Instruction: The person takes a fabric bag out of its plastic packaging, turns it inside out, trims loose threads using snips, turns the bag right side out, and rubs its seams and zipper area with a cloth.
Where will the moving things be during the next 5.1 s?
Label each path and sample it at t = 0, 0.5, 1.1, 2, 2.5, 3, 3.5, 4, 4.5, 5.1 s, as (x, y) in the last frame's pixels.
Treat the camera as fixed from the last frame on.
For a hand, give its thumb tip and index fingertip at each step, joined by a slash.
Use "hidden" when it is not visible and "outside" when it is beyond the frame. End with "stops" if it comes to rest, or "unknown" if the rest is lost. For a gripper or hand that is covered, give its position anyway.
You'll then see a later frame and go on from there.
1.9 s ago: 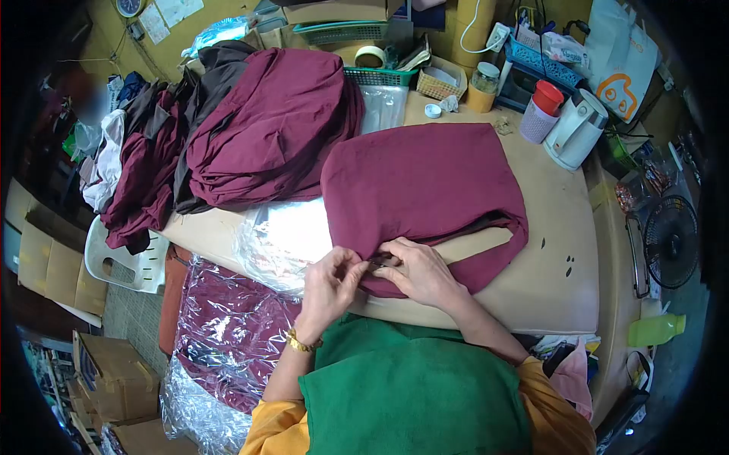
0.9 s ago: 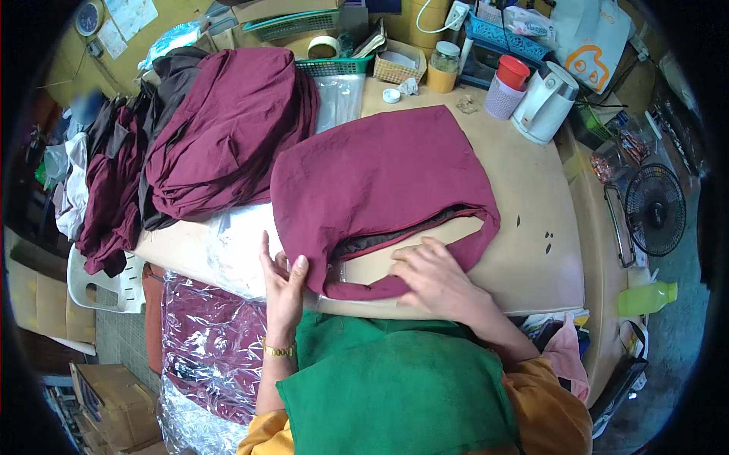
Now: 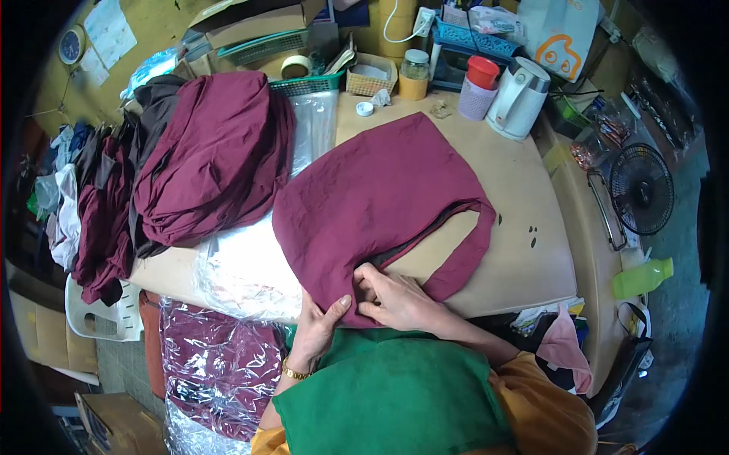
maroon fabric bag: (378, 205) (381, 211) (380, 211) (341, 215) (335, 213) (349, 201) (349, 210) (343, 209) (341, 208) (361, 203)
left hand: (348, 298)/(321, 265) (344, 300)/(327, 271) (347, 297)/(335, 269) (276, 298)/(241, 270) (405, 290)/(393, 284) (412, 236)/(391, 227) (398, 224)/(384, 229) (395, 224)/(383, 240) (391, 220)/(374, 243) (363, 287)/(356, 286)
right hand: (361, 301)/(362, 282) (355, 301)/(351, 289) (357, 298)/(351, 289) (461, 218)/(461, 216) (437, 190)/(447, 204) (434, 187)/(447, 216) (426, 234)/(422, 239) (408, 250)/(394, 245) (392, 265)/(384, 254) (421, 202)/(415, 198)

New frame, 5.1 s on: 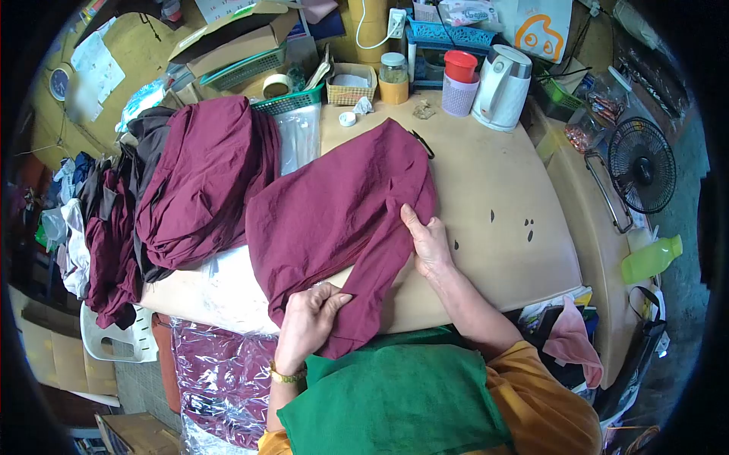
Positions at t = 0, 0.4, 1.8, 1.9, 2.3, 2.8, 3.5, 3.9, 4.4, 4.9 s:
maroon fabric bag: (342, 216) (356, 209) (349, 205) (349, 206) (355, 203) (350, 212) (356, 214) (357, 221) (357, 196) (368, 193)
left hand: (348, 298)/(342, 298) (345, 320)/(336, 320) (351, 265)/(337, 268) (356, 266)/(343, 266) (359, 279)/(348, 272) (371, 236)/(367, 241) (381, 255)/(366, 263) (370, 299)/(355, 284) (306, 274)/(302, 272) (300, 257)/(310, 250)
right hand: (403, 208)/(399, 204) (435, 182)/(430, 187) (375, 271)/(371, 260) (371, 278)/(367, 263) (399, 253)/(391, 240) (378, 284)/(376, 282) (432, 221)/(418, 224) (400, 272)/(409, 258) (332, 238)/(344, 232) (364, 265)/(368, 261)

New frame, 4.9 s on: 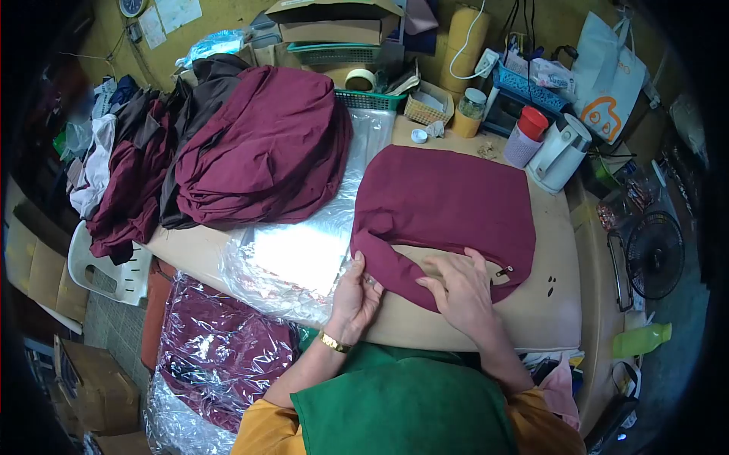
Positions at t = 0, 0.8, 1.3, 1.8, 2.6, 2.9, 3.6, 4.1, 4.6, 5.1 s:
maroon fabric bag: (444, 214) (456, 217) (449, 215) (448, 212) (440, 214) (441, 215) (442, 216) (449, 256) (433, 253) (443, 275)
left hand: (357, 254)/(368, 249) (394, 269)/(406, 263) (383, 259)/(397, 256) (426, 291)/(424, 272) (426, 296)/(424, 280) (405, 279)/(413, 286) (333, 278)/(352, 262) (297, 263)/(301, 265) (369, 187)/(366, 195) (374, 297)/(379, 286)
right hand: (424, 278)/(428, 276) (397, 248)/(412, 252) (408, 262)/(425, 245) (423, 241)/(434, 244) (445, 268)/(453, 270) (445, 267)/(451, 269) (461, 285)/(464, 284) (547, 235)/(547, 228) (518, 199)/(515, 203) (520, 211)/(516, 210)

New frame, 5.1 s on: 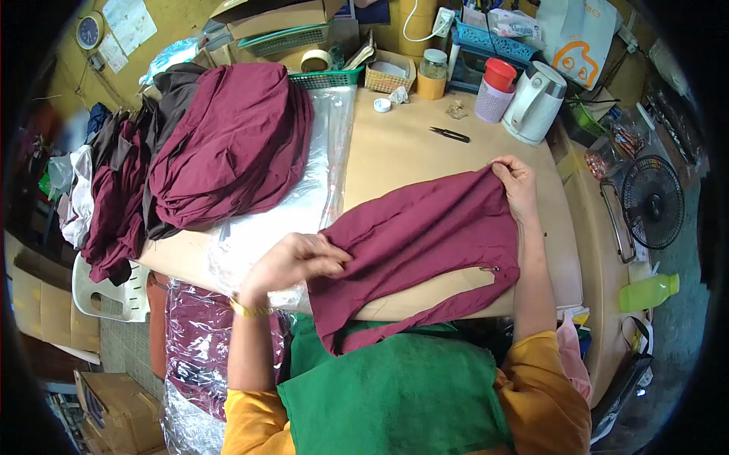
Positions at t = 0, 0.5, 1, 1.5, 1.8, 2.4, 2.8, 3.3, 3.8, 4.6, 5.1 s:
maroon fabric bag: (419, 241) (414, 245) (396, 229) (392, 218) (389, 219) (403, 182) stops
left hand: (339, 272)/(345, 260) (352, 264)/(347, 263) (310, 189)/(306, 198) (295, 154)/(290, 165) (303, 168)/(301, 167) (362, 252)/(361, 225) (372, 228)/(367, 219) (373, 233)/(367, 219) (368, 221)/(364, 220) (368, 222)/(364, 213) (364, 221)/(360, 212)
right hand: (493, 164)/(488, 163) (487, 177)/(484, 176) (453, 207)/(458, 186) unknown

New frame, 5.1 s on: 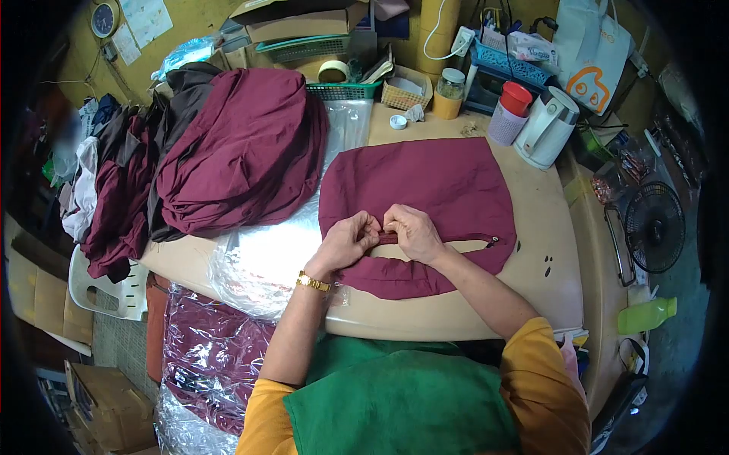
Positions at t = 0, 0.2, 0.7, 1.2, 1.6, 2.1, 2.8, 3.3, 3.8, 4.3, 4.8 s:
maroon fabric bag: (416, 199) (418, 198) (422, 199) (424, 200) (404, 240) (403, 212) (402, 228) (407, 229) stops
left hand: (378, 241)/(374, 232) (383, 246)/(382, 234) (386, 254)/(389, 235) (385, 248)/(383, 235) (346, 281)/(345, 253) (285, 149)/(281, 145) (323, 298)/(317, 266) (408, 278)/(409, 265) (407, 250)/(402, 252) stops
right hand: (390, 223)/(391, 225) (396, 215)/(397, 219) (270, 313)/(271, 309) (349, 273)/(339, 259) (465, 285)/(458, 256) (490, 148)/(492, 140) (457, 312)/(455, 259) (435, 273)/(438, 264) (438, 250)/(437, 254) (432, 254)/(436, 251) (462, 216)/(464, 227)

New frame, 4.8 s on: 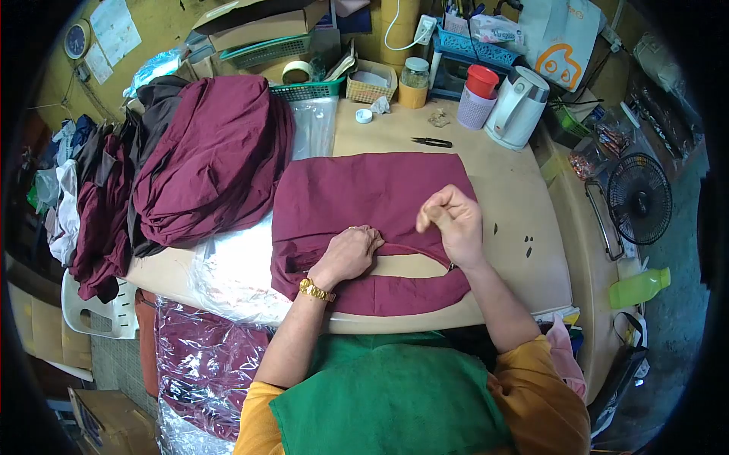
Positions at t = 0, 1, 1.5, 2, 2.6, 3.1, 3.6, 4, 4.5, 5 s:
left hand: (379, 241)/(372, 243) (381, 241)/(373, 243) (335, 274)/(318, 237) (368, 256)/(368, 254) (354, 248)/(350, 248) (354, 246)/(350, 249) (355, 247)/(351, 248) (355, 247)/(350, 248) (347, 292)/(340, 259) (369, 271)/(352, 233)
right hand: (427, 202)/(429, 213) (402, 259)/(408, 240) (403, 268)/(396, 232) unknown

